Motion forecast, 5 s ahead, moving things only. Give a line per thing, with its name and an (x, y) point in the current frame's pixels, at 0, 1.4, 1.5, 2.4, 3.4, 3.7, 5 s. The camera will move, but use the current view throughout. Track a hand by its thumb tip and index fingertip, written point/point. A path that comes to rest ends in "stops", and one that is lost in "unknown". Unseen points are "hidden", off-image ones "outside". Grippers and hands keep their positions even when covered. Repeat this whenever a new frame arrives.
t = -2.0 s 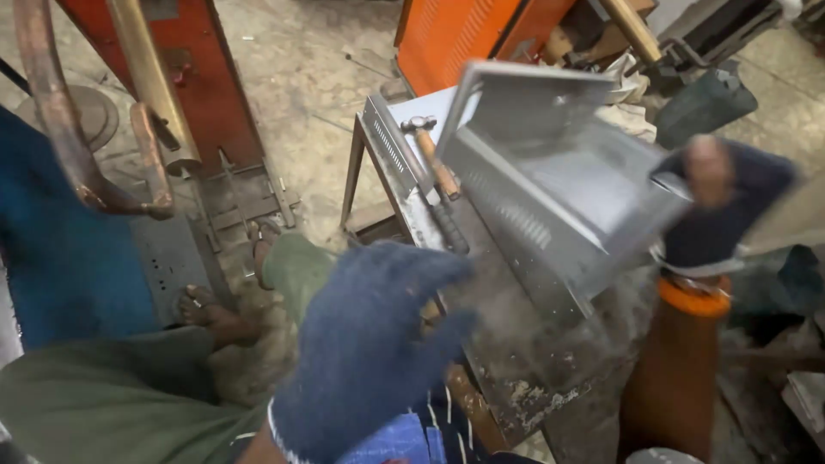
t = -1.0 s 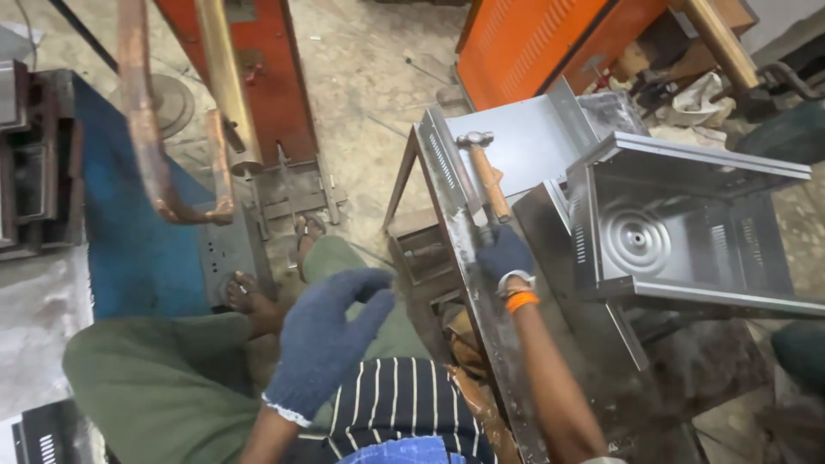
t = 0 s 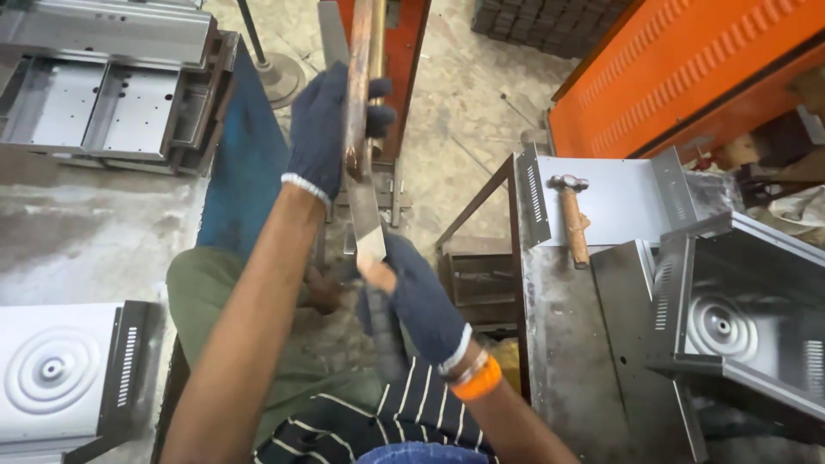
long flat file with black handle: (361, 200) (572, 180) (573, 178) (461, 279) stops
vented metal panel with embossed circles: (52, 371) (52, 371) (52, 371) outside outside (277, 117) hidden
left hand: (334, 66)/(363, 68) (338, 190)/(349, 195) (343, 201)/(352, 204) (134, 371)/(112, 382) (55, 252)/outside (390, 242)/(368, 197) (231, 105)/(209, 66)
right hand: (364, 262)/(359, 259) (558, 237)/(566, 240) (560, 241)/(568, 238) (223, 346)/(214, 328) (100, 279)/(111, 182) (432, 243)/(424, 235) unknown

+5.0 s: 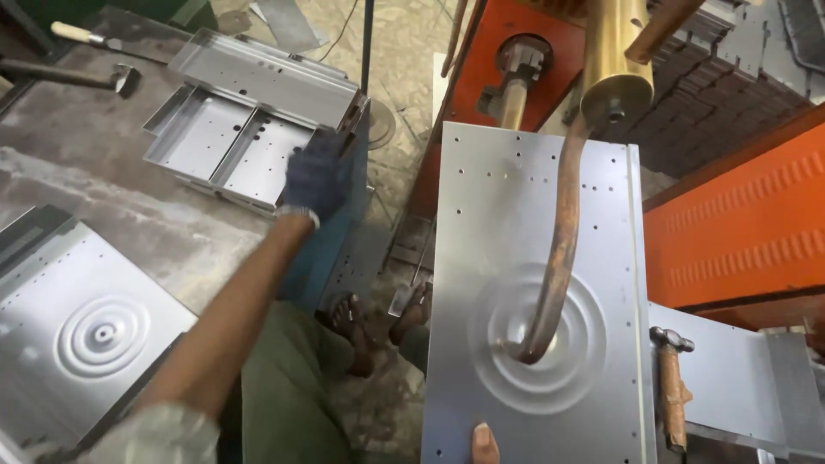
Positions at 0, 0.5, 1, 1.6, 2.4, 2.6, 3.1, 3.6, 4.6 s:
vented metal panel with embossed circles: hidden hidden (507, 370) (528, 373) (523, 377) (507, 344) (514, 375) (524, 368) (506, 351)
narrow flanged metal side panel with holes: (264, 80) (282, 131) (302, 247) (328, 399) (333, 380) (319, 322) (247, 217) (347, 279) (364, 256)
left hand: (350, 176)/(343, 137) (303, 192)/(299, 191) unknown

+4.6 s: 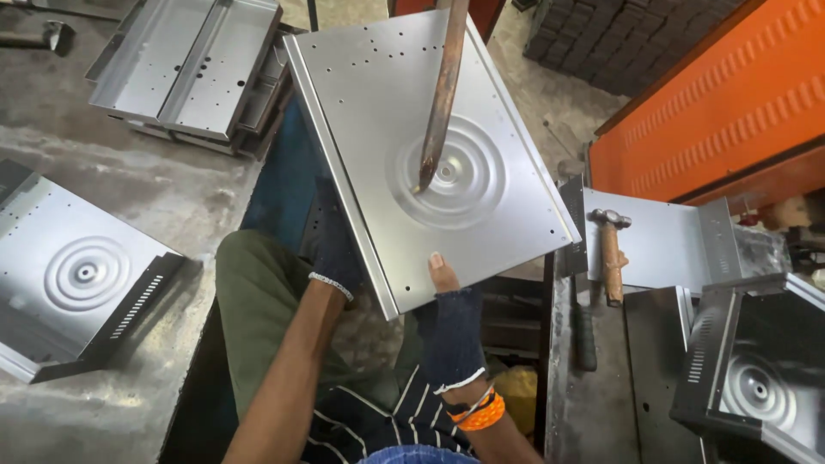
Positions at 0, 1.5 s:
vented metal panel with embossed circles: (441, 157) (509, 89)
narrow flanged metal side panel with holes: (340, 180) (406, 92)
left hand: (323, 185)/(367, 181) (426, 104)/(414, 63)
right hand: (429, 295)/(433, 259) (558, 199)/(569, 181)

